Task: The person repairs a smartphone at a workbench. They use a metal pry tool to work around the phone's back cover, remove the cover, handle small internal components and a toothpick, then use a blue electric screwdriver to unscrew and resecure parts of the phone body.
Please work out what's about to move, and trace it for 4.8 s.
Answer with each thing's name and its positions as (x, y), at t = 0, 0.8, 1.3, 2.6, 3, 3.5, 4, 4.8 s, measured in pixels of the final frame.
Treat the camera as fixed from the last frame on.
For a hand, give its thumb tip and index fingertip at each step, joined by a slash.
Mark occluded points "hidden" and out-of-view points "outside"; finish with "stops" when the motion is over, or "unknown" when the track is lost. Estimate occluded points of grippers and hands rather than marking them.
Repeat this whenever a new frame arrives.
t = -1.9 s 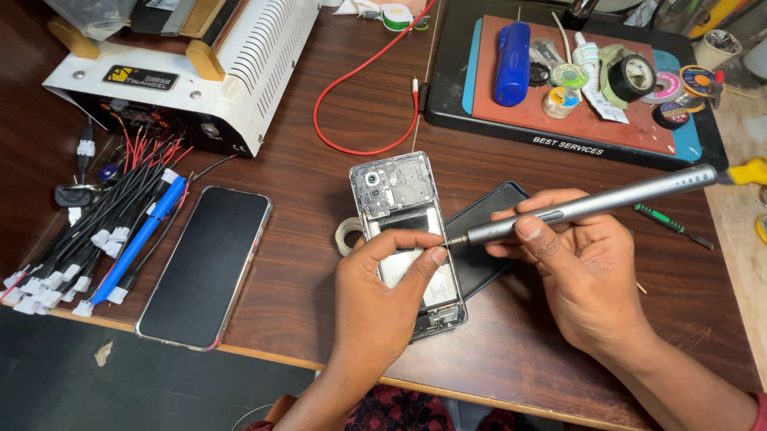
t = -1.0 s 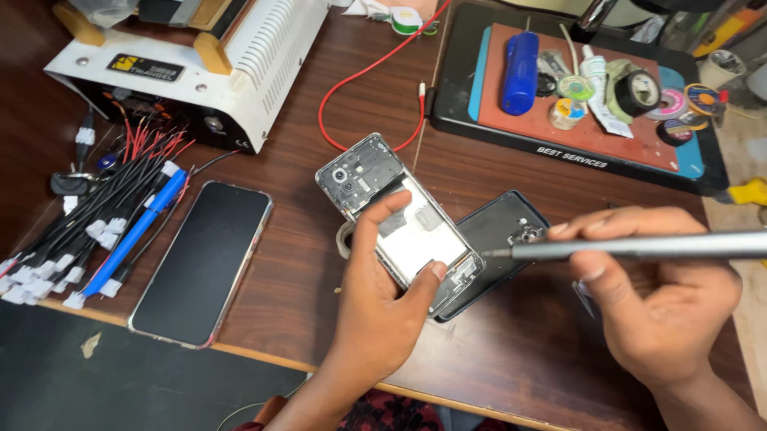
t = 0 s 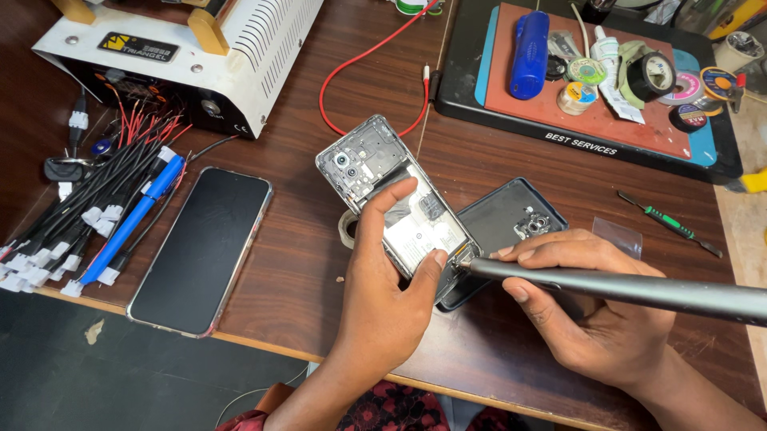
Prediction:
opened smartphone body: (399, 212) (392, 213) (394, 212) (397, 208) (399, 208) (400, 205) (408, 201) (414, 199)
silver pen-style electric screwdriver: (617, 286) (607, 278) (620, 280) (628, 290) (630, 293) (636, 293) (641, 292) (644, 292)
left hand: (442, 257)/(412, 185) (436, 258)/(406, 184) (439, 259)/(409, 182) (442, 255)/(410, 179) (444, 254)/(412, 178) (446, 254)/(417, 174) (450, 252)/(424, 170) (455, 251)/(430, 163)

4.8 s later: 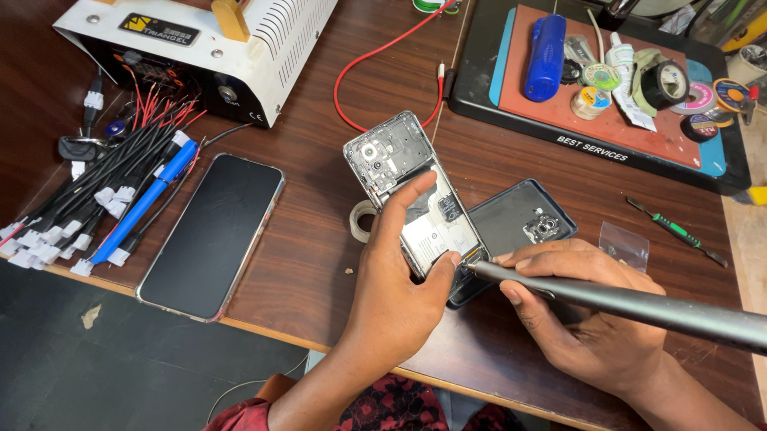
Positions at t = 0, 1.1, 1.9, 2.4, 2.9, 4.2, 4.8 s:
opened smartphone body: (416, 208) (414, 208) (416, 205) (459, 206) (396, 212) (399, 311) (399, 308)
silver pen-style electric screwdriver: (617, 300) (625, 296) (628, 298) (725, 198) (691, 194) (617, 224) (598, 231)
left hand: (452, 257)/(432, 176) (453, 259)/(426, 170) (453, 254)/(428, 170) (488, 260)/(448, 170) (412, 205)/(320, 116) (417, 272)/(421, 261) (420, 269)/(424, 259)
right hand: (504, 279)/(529, 260) (507, 282)/(528, 260) (510, 280)/(530, 263) (698, 189)/(690, 190) (605, 207)/(610, 190) (544, 243)/(543, 220) (528, 250)/(527, 225)

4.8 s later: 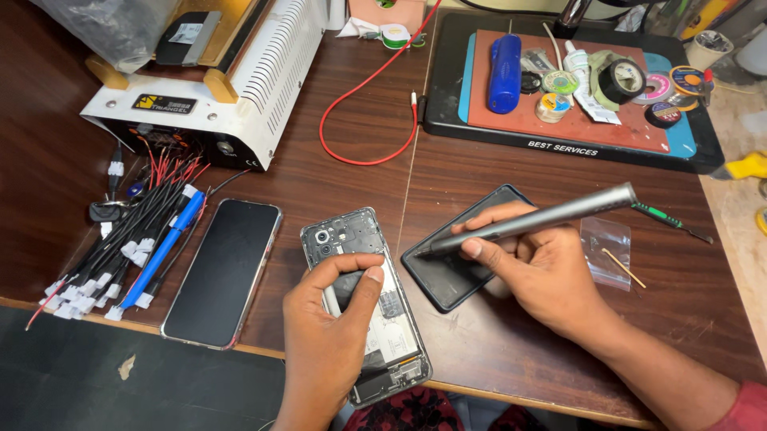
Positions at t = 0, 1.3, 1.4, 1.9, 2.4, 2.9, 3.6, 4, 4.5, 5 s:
opened smartphone body: (366, 308) (386, 310) (383, 311) (390, 309) (404, 310) (400, 309) (414, 309) stops
silver pen-style electric screwdriver: (527, 223) (584, 201) (639, 228) (644, 294) (648, 283) (652, 289) (602, 261) (594, 261) (595, 258) (602, 258)
left hand: (379, 273)/(383, 265) (409, 286)/(409, 270) (405, 286)/(406, 269) (417, 285)/(418, 275) (436, 296)/(431, 280) (432, 291)/(428, 279) (454, 305)/(447, 281) (455, 300)/(450, 290) stops
right hand: (473, 247)/(470, 226) (537, 230)/(526, 215) (563, 258)/(558, 237) (576, 307)/(574, 287) (589, 292)/(590, 276) (588, 297)/(586, 282) (552, 270)/(545, 256) (539, 270)/(535, 256) stops

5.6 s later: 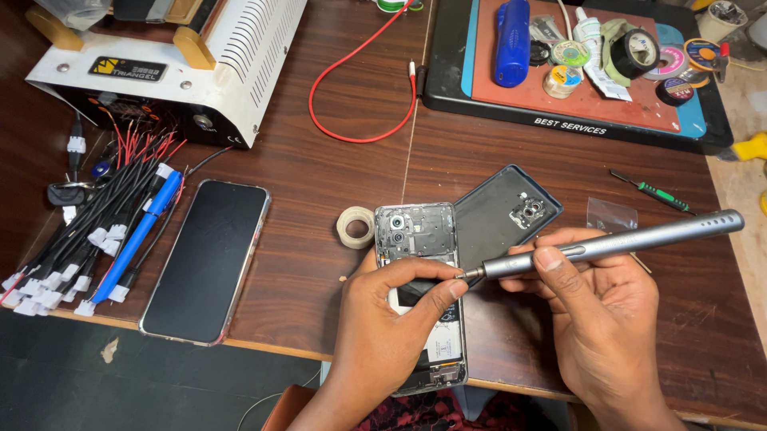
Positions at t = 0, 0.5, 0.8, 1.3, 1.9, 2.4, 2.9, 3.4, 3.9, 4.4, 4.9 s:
opened smartphone body: (421, 299) (421, 300) (421, 300) (421, 300) (421, 298) (424, 298) (423, 297) (427, 297) (436, 291) stops
silver pen-style electric screwdriver: (603, 247) (606, 247) (608, 246) (609, 246) (623, 254) (622, 257) (623, 255) (627, 256) (634, 212) stops
left hand: (461, 290)/(455, 278) (458, 283)/(455, 274) (459, 283)/(456, 275) (459, 283)/(456, 273) (459, 285)/(454, 272) (460, 282)/(459, 271) (459, 282)/(458, 271) (461, 280)/(460, 269) (471, 275)/(466, 265) stops
right hand: (546, 255)/(540, 243) (548, 255)/(541, 244) (553, 255)/(545, 241) (553, 254)/(547, 240) (558, 249)/(567, 236) (533, 245)/(556, 230) (529, 244)/(552, 223) (510, 243)/(530, 224) (514, 225)/(531, 202) stops

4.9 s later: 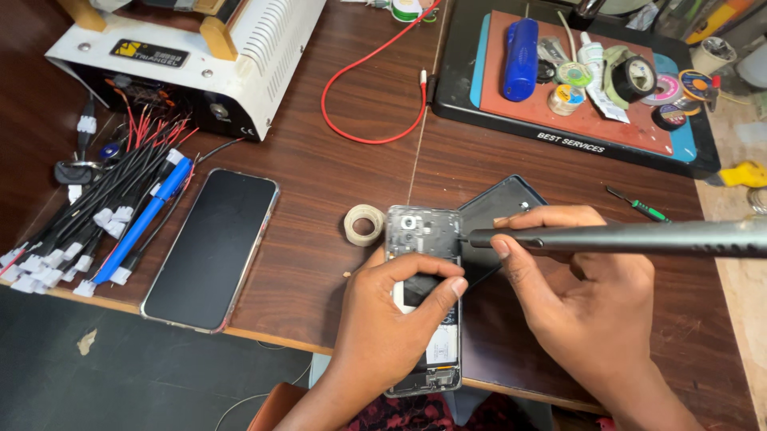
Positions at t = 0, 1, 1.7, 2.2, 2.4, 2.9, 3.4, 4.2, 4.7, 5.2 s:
opened smartphone body: (423, 300) (377, 286) (352, 282) (351, 282) (350, 282) (348, 284) (343, 286) (368, 288) stops
silver pen-style electric screwdriver: (620, 238) (535, 200) (507, 215) (511, 212) (502, 218) (511, 217) (527, 215) (538, 211) (550, 207) (541, 197)
left hand: (457, 285)/(454, 274) (389, 258)/(392, 252) (336, 261)/(348, 241) (336, 261)/(351, 244) (337, 262)/(352, 246) (333, 261)/(348, 245) (332, 262)/(345, 246) (382, 261)/(380, 243) (390, 263)/(388, 245) (371, 256)/(380, 243)
right hand: (506, 239)/(522, 219) (481, 221)/(476, 207) (452, 243)/(451, 228) (457, 235)/(455, 220) (449, 240)/(448, 223) (456, 233)/(457, 219) (463, 235)/(470, 225) (473, 240)/(479, 225) (483, 231)/(488, 220) (485, 243)/(486, 228)

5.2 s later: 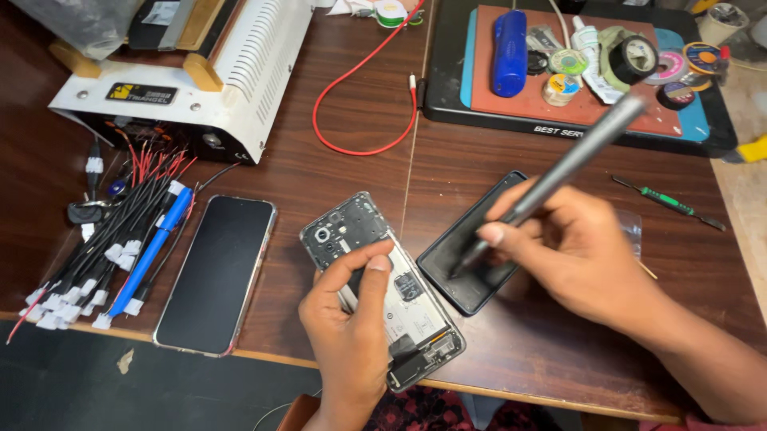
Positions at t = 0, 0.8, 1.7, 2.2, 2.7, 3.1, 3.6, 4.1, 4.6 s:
opened smartphone body: (382, 291) (381, 290) (400, 294) (418, 304) (417, 306) (417, 306) (427, 302) (435, 303) (447, 300)
silver pen-style electric screwdriver: (548, 187) (597, 276) (613, 265) (596, 256) (607, 262) (608, 263) (603, 293) (591, 305) (549, 309)
left hand: (381, 261)/(389, 248) (369, 259)/(386, 245) (424, 273)/(424, 261) (459, 296)/(450, 282) (453, 294)/(449, 281) (460, 297)/(450, 279) (443, 277)/(376, 207) (438, 273)/(386, 209) (430, 257)/(419, 212)
right hand: (495, 239)/(495, 223) (527, 297)/(524, 281) (579, 274)/(562, 257) (560, 265)/(548, 245) (558, 273)/(551, 252) (560, 273)/(555, 252) (569, 286)/(585, 280) (523, 285)/(551, 270) (477, 280)/(509, 262)

